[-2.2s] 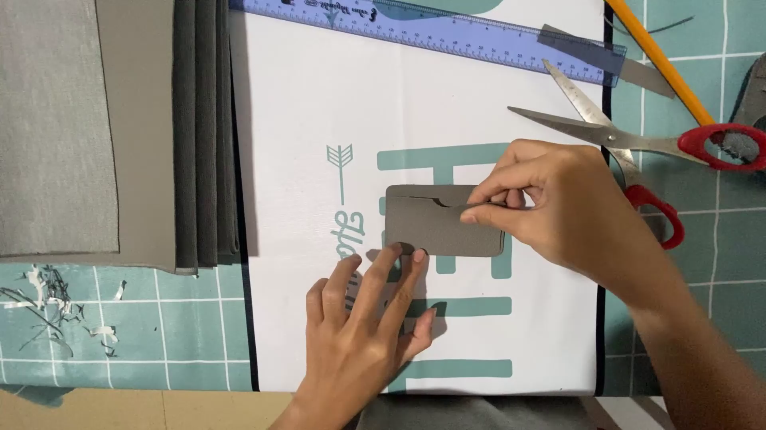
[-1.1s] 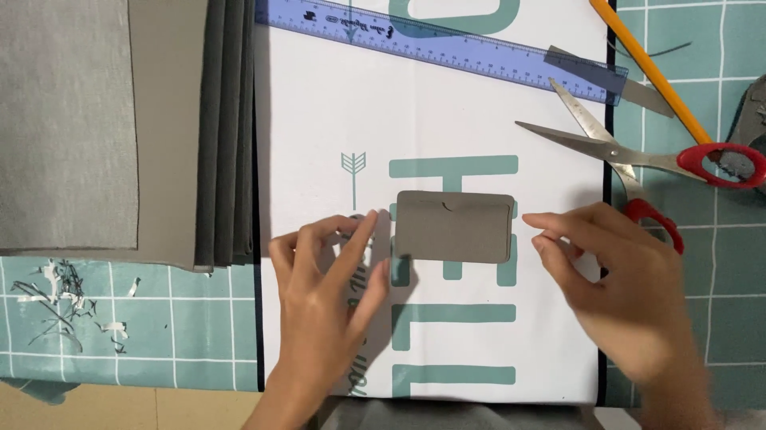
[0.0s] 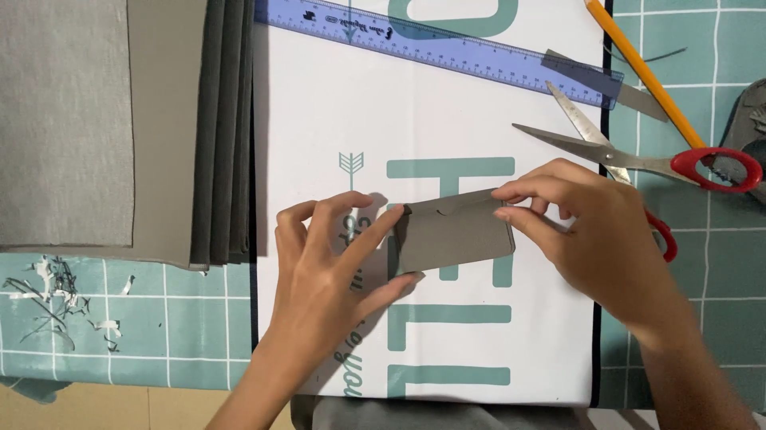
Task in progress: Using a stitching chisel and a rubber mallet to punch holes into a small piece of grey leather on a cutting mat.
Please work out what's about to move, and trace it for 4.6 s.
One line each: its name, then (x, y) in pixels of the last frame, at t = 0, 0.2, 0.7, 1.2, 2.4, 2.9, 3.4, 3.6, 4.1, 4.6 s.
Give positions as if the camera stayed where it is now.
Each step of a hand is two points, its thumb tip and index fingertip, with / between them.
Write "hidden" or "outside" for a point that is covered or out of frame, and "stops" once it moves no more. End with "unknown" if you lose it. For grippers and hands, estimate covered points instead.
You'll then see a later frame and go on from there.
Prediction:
grey leather card holder: (455, 231) (454, 231) (453, 233) (453, 231) (445, 238) (439, 243) (441, 242) (443, 240) (453, 231) (452, 234)
left hand: (417, 269)/(398, 210) (413, 270)/(396, 211) (414, 272)/(394, 208) (416, 268)/(394, 208) (416, 271)/(393, 214) (416, 273)/(393, 214) (417, 273)/(394, 214) (418, 271)/(392, 211) (407, 261)/(384, 200) (389, 207)/(390, 201)
right hand: (501, 215)/(497, 197) (496, 212)/(496, 198) (494, 206)/(497, 206) (496, 203)/(500, 210) (426, 217)/(422, 204) (411, 218)/(417, 223) (411, 219)/(417, 220) (416, 223)/(414, 204) (531, 204)/(518, 196) (495, 210)/(493, 197)

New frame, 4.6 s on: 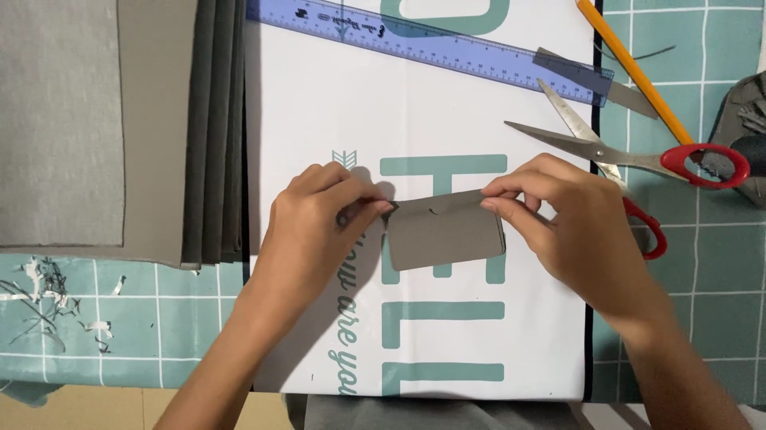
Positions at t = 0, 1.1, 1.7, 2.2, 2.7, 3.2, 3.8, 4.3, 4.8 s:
grey leather card holder: (445, 231) (447, 230) (446, 229) (449, 229) (428, 214) (434, 198) (444, 198) stops
left hand: (383, 204)/(384, 198) (380, 199)/(377, 202) (407, 240)/(388, 187) (397, 233)/(391, 227) (366, 200)/(362, 200) (362, 211)/(373, 190) (382, 229)/(378, 187) (379, 223)/(374, 167) (374, 214)/(378, 199)
right hand: (488, 207)/(486, 194) (482, 203)/(488, 206) (495, 197)/(490, 170) (511, 187)/(494, 176) (498, 227)/(475, 192) (516, 216)/(500, 190) (516, 199)/(504, 194) (514, 199)/(504, 210) (514, 200)/(525, 234)

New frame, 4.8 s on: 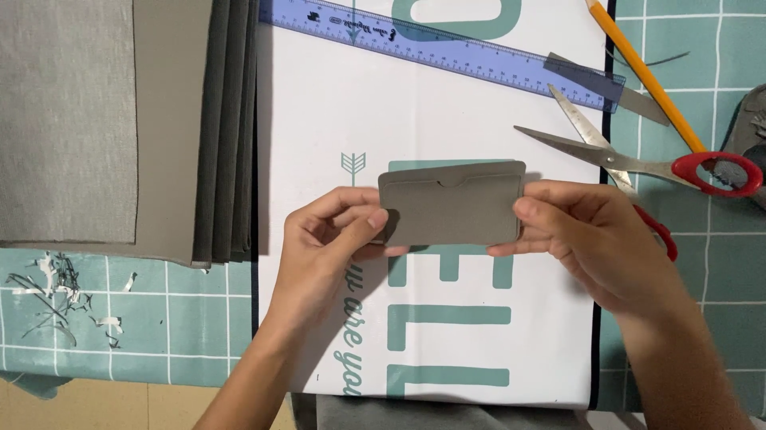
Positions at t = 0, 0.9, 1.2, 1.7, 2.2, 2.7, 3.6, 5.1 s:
grey leather card holder: (451, 205) (454, 224) (443, 217) (445, 217) (445, 215) (449, 211) (455, 218) (463, 216)
left hand: (382, 217)/(386, 203) (403, 221)/(405, 200) (405, 237)/(402, 216) (401, 262)/(418, 224) (394, 215)/(393, 175) (387, 199)/(390, 206) (405, 200)/(362, 238) (404, 236)/(426, 223)
right hand: (522, 206)/(533, 240) (500, 212)/(507, 246) (502, 216)/(513, 193) (490, 260)/(467, 217) (519, 207)/(526, 181) (489, 216)/(499, 182) (516, 181)/(499, 220) (510, 227)/(502, 202)

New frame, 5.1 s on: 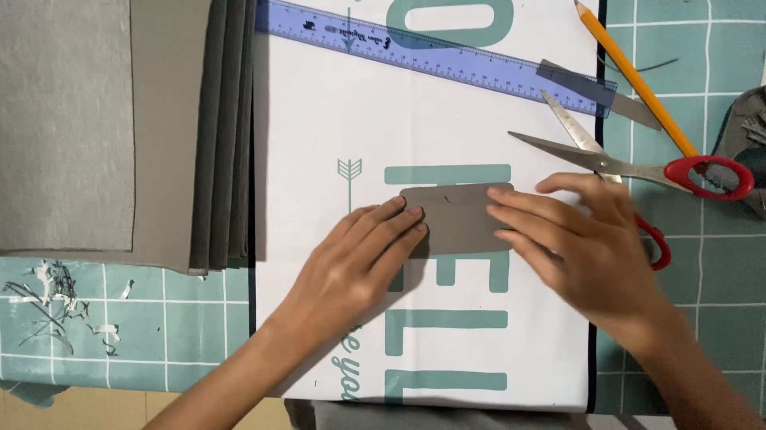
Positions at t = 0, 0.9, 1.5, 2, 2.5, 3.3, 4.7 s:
grey leather card holder: (457, 220) (457, 220) (471, 229) (456, 231) (481, 240) (488, 250) (460, 256)
left hand: (399, 240)/(420, 227) (456, 300)/(460, 253) (412, 284)/(397, 270) (422, 294)/(420, 260) (462, 240)/(465, 205) (471, 243)/(474, 210) (450, 193)/(454, 214)
right hand: (504, 230)/(495, 205) (479, 272)/(468, 245) (516, 274)/(516, 255) (523, 270)/(533, 260) (515, 240)/(526, 209) (496, 197)/(492, 219) (495, 202)/(480, 206)

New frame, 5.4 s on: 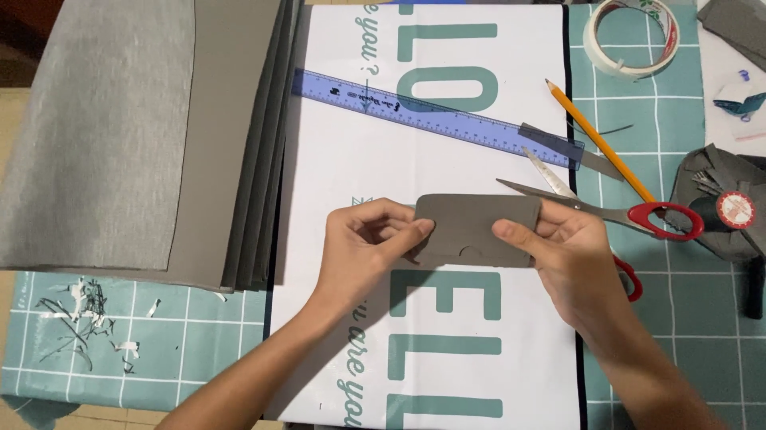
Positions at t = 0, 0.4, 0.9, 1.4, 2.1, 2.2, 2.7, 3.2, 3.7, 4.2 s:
grey leather card holder: (474, 229) (463, 246) (467, 240) (471, 245) (464, 236) (463, 237) (465, 228) (464, 215) (459, 224) (455, 229)
left hand: (429, 233)/(429, 229) (444, 241)/(442, 231) (428, 240)/(424, 237) (444, 255)/(436, 242) (424, 218)/(425, 216) (425, 220)/(424, 217) (408, 198)/(423, 221) (411, 213)/(415, 207) (426, 225)/(407, 186) (424, 238)/(417, 241)
right hand: (493, 225)/(492, 201) (493, 235)/(491, 229) (504, 218)/(498, 227) (512, 212)/(504, 235) (512, 211)/(500, 213) (510, 213)/(500, 215) (526, 203)/(508, 206) (512, 218)/(520, 197) (509, 222)/(516, 183) (500, 236)/(497, 222)

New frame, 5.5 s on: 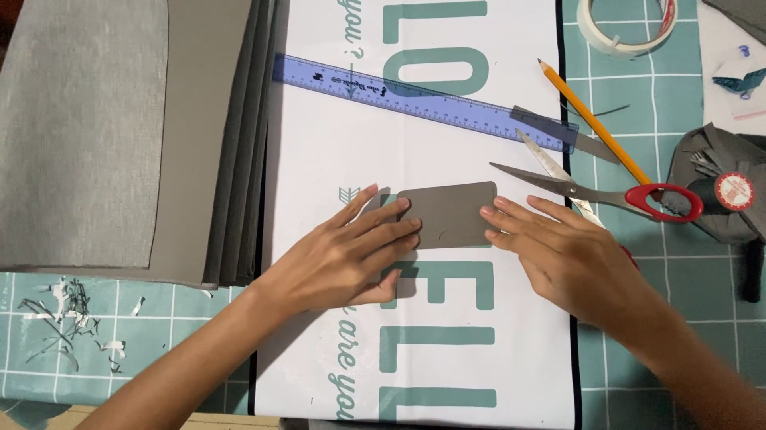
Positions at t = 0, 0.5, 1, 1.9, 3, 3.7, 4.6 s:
grey leather card holder: (448, 216) (451, 212) (456, 211) (453, 252) (448, 263) (456, 269) (445, 272)
left hand: (401, 267)/(412, 242) (394, 255)/(395, 242) (413, 269)/(416, 243) (433, 233)/(429, 225) (424, 228)/(423, 222) (446, 240)/(447, 233) (448, 239)/(447, 230)
right hand: (523, 245)/(489, 235) (529, 240)/(498, 233) (530, 215)/(498, 215) (480, 220)/(478, 213) (467, 223)/(456, 225) (460, 238)/(453, 230) (458, 247)/(450, 241)

